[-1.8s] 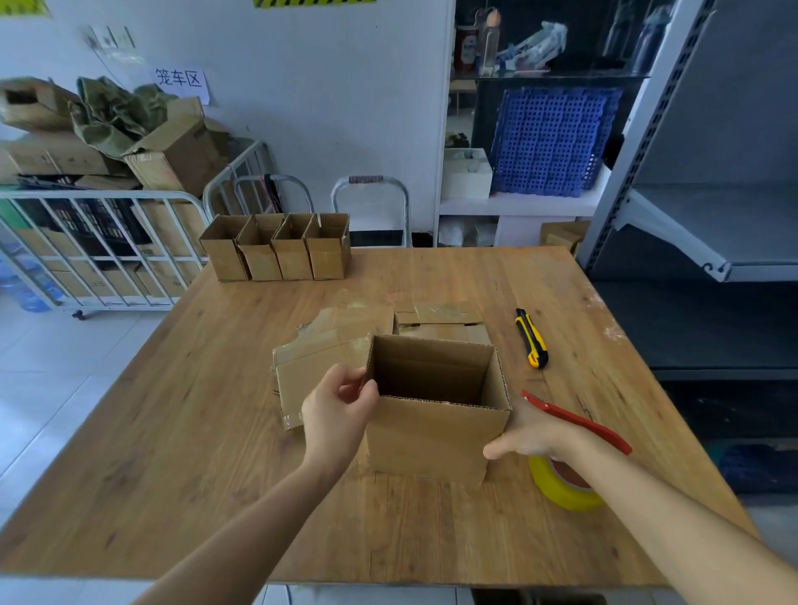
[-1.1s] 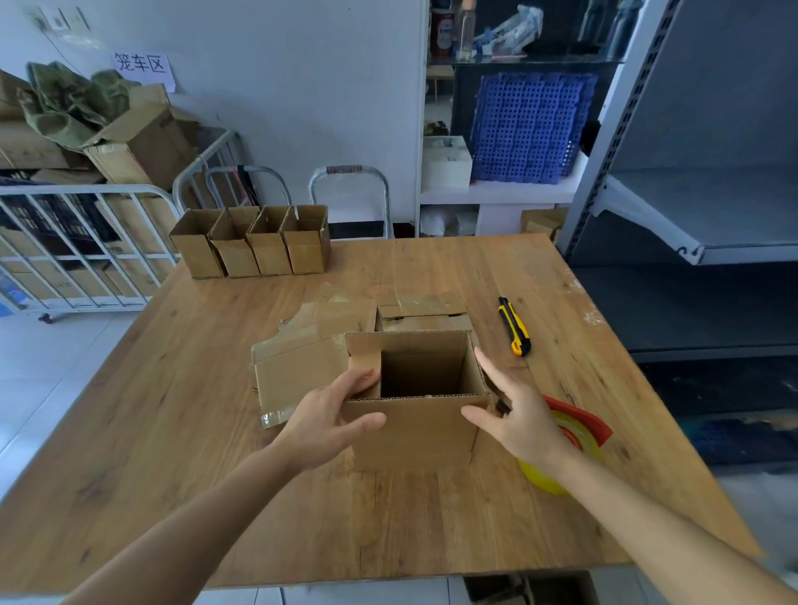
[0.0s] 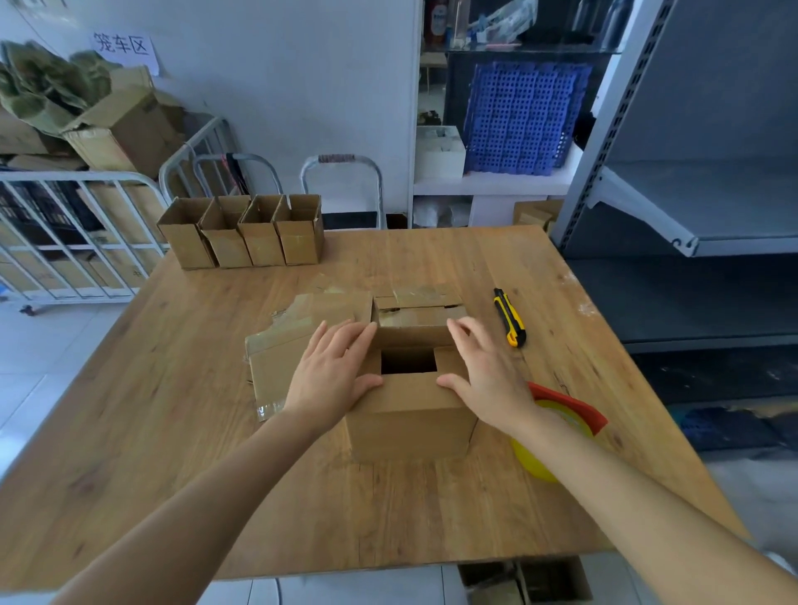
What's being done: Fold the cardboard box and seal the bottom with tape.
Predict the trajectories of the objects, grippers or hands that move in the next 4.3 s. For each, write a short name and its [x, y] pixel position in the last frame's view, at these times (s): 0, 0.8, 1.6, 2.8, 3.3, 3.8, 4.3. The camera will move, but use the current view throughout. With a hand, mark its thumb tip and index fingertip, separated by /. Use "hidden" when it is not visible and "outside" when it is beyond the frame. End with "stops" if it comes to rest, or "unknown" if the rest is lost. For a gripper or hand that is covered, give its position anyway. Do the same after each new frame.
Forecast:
larger brown cardboard box: [409, 397] [413, 406] [424, 402] [423, 405] [421, 407] [420, 406] [412, 411]
red tape dispenser with yellow tape roll: [561, 427] [561, 427] [552, 428] [487, 316] [441, 335] [442, 337] [431, 337]
left hand: [378, 375]/[370, 320] [393, 402]/[375, 373] [410, 422]/[384, 351] [411, 427]/[391, 347] [405, 428]/[386, 349] [396, 411]/[385, 350] [367, 307]/[383, 317]
right hand: [436, 368]/[451, 310] [434, 395]/[446, 379] [548, 423]/[560, 412] [484, 299]/[455, 255] [452, 340]/[428, 288] [464, 360]/[426, 299] [450, 360]/[415, 307]

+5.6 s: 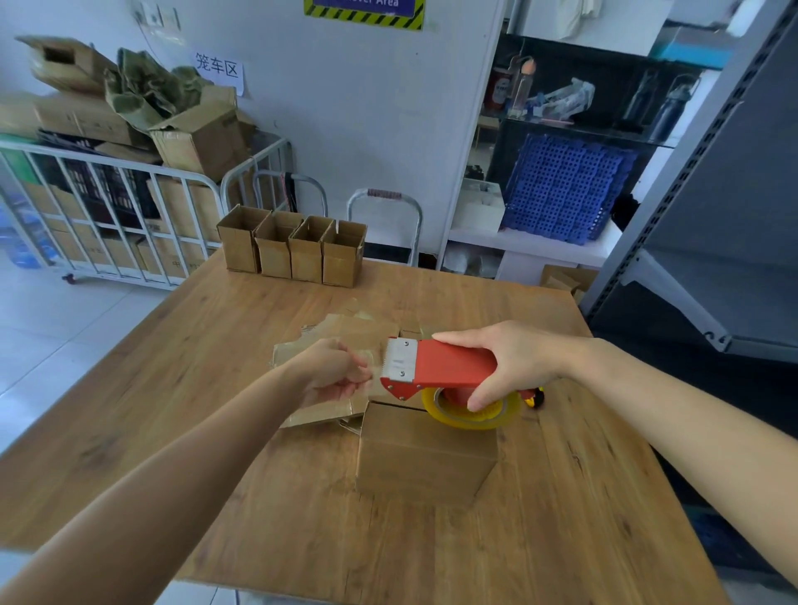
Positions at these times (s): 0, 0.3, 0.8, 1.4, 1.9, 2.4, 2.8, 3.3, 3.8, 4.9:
red tape dispenser with yellow tape roll: [456, 379] [456, 384] [461, 391] [444, 390] [433, 390] [428, 390] [430, 391] [427, 390] [438, 388] [567, 427]
left hand: [362, 379]/[362, 367] [356, 381]/[355, 365] [351, 391]/[345, 376] [341, 385]/[337, 372] [362, 404]/[350, 398] [370, 394]/[354, 393] [363, 438]/[360, 375] [390, 476]/[360, 376] [390, 450]/[388, 350] [490, 470]/[476, 375]
right hand: [465, 402]/[432, 329] [464, 401]/[426, 332] [461, 400]/[429, 343] [436, 407]/[406, 349] [427, 400]/[398, 352] [426, 399]/[396, 351] [423, 400]/[396, 351] [420, 400]/[393, 351] [425, 399]/[399, 349] [571, 447]/[530, 377]

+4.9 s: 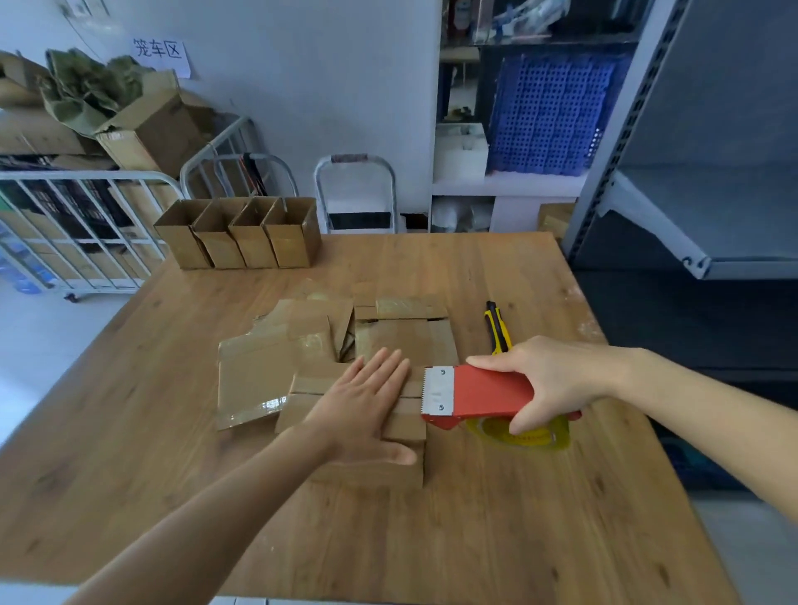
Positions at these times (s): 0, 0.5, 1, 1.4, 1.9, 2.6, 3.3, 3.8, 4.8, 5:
red tape dispenser with yellow tape roll: [496, 402] [544, 415] [526, 415] [514, 402] [523, 437] [551, 466] [538, 475] stops
left hand: [422, 455]/[407, 352] [427, 452]/[412, 357] [437, 397]/[408, 371] [437, 398]/[409, 371] [436, 398]/[408, 376] [436, 397]/[409, 375] [406, 372]/[403, 353] [394, 382]/[387, 355] [335, 387]/[313, 409] [325, 380]/[308, 410]
right hand: [504, 423]/[463, 348] [546, 457]/[501, 363] [516, 439]/[488, 390] [488, 411]/[491, 386] [500, 446]/[510, 429] [544, 450]/[538, 453] [476, 407]/[465, 375] [429, 413]/[416, 438] [403, 395]/[417, 435] [420, 370]/[430, 413]

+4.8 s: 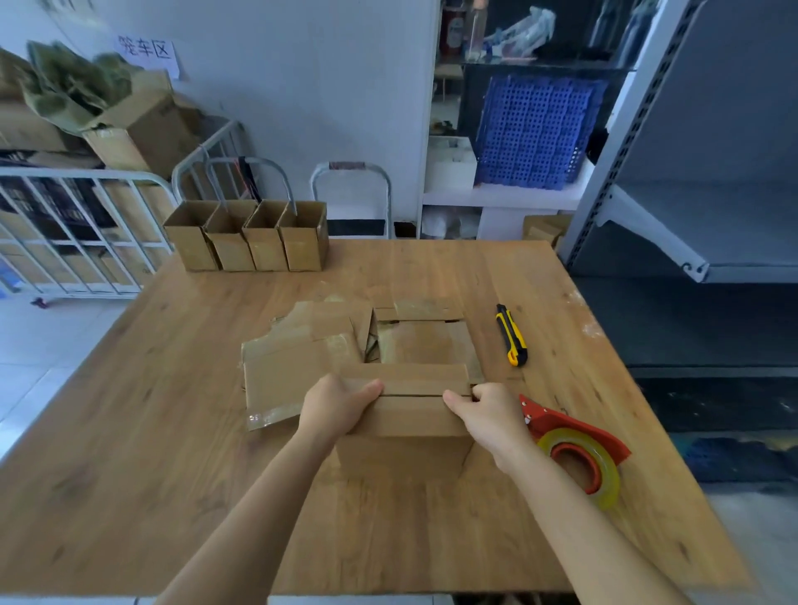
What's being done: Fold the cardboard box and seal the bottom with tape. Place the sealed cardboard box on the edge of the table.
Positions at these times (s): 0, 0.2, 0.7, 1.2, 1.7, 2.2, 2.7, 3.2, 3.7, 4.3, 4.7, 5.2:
larger brown cardboard box: [405, 418] [408, 424] [414, 381] [411, 400] [399, 414] [406, 406] [386, 335] [267, 287] [186, 272] [169, 260] stops
left hand: [381, 379]/[359, 401] [380, 370]/[358, 402] [360, 330]/[338, 348] [338, 450]/[343, 392] [350, 415]/[328, 370] [342, 402]/[327, 349] [313, 343]/[301, 299] [204, 291]/[186, 243] [111, 286]/[112, 269] [104, 293]/[107, 278] [155, 307]/[155, 292] [249, 364]/[246, 345]
right hand: [447, 385]/[464, 422] [474, 359]/[480, 400] [492, 325]/[526, 380] [442, 460]/[457, 442] [479, 414]/[471, 381] [471, 410]/[456, 405] [427, 355]/[415, 344] [274, 306]/[256, 299] [164, 281]/[154, 284] [126, 252]/[132, 262] [214, 261]/[215, 252] [327, 359]/[352, 342]

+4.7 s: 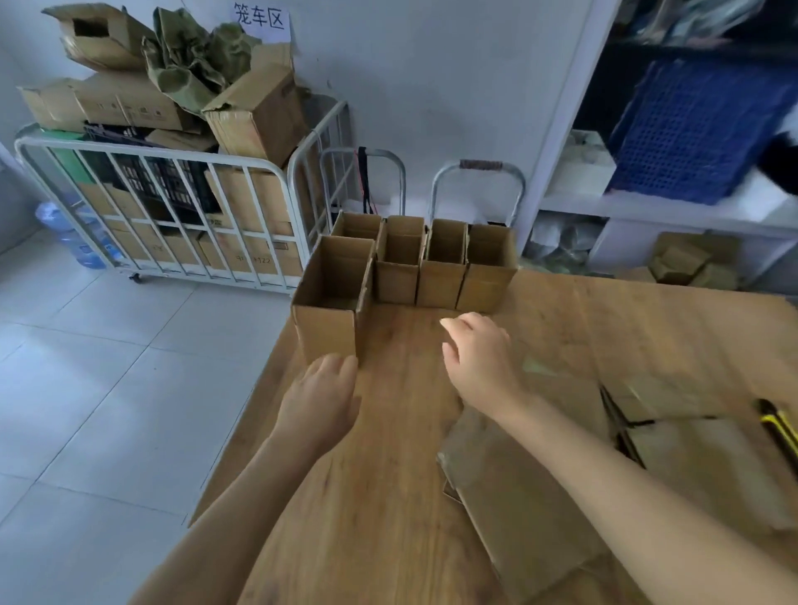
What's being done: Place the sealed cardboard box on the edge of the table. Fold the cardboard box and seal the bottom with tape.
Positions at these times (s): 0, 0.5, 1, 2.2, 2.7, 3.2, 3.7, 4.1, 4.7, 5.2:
smaller brown cardboard box: [524, 499] [521, 501] [596, 517] outside outside outside outside outside outside outside
left hand: [363, 388]/[359, 363] [476, 478]/[456, 438] [556, 524]/[563, 514] outside outside outside outside outside outside/[740, 563] outside
right hand: [449, 338]/[443, 320] [586, 489]/[605, 458] [681, 558]/[691, 516] outside outside outside outside outside outside outside

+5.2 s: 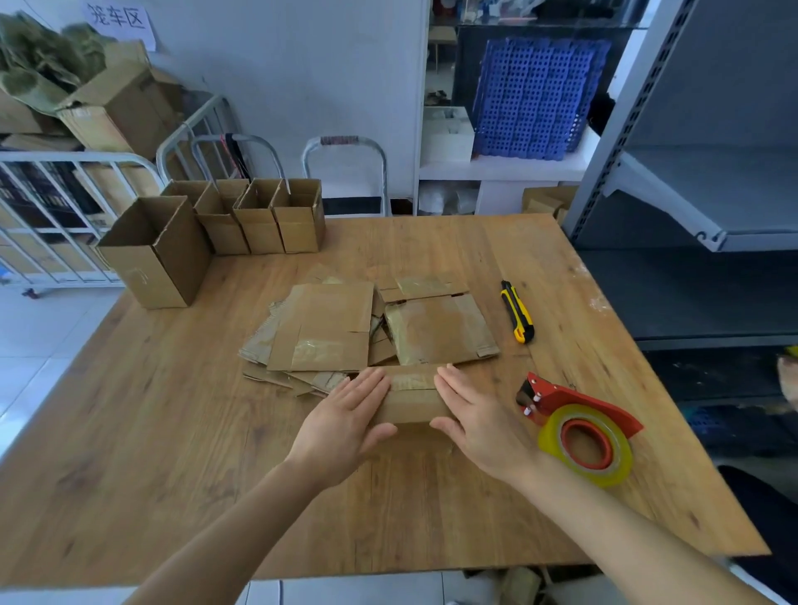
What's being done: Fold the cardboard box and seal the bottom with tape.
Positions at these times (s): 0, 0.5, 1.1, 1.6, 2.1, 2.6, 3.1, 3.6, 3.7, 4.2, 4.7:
smaller brown cardboard box: [410, 408] [410, 405] [420, 406] [428, 406] [424, 412] [419, 416] [407, 420] [403, 421] [391, 423] stops
red tape dispenser with yellow tape roll: [581, 430] [581, 430] [579, 435] [578, 435] [555, 425] [493, 338] [447, 343] [442, 350] [443, 350] [440, 353] [426, 359]
left hand: [397, 417]/[387, 374] [404, 413]/[386, 373] [401, 410]/[385, 378] [410, 418]/[398, 369] [407, 415]/[391, 376] [402, 424]/[401, 365] [398, 418]/[400, 364] [398, 413]/[397, 367] [393, 377]/[397, 370] [387, 338]/[387, 340] [371, 346]/[361, 351]
right hand: [430, 416]/[437, 370] [424, 431]/[436, 383] [586, 416]/[580, 369] [579, 436]/[585, 425] [560, 425]/[566, 412] [502, 331]/[495, 292] [474, 343]/[458, 294] [473, 373]/[446, 318] [474, 374]/[446, 319] [468, 376]/[441, 320] [449, 384]/[433, 324]

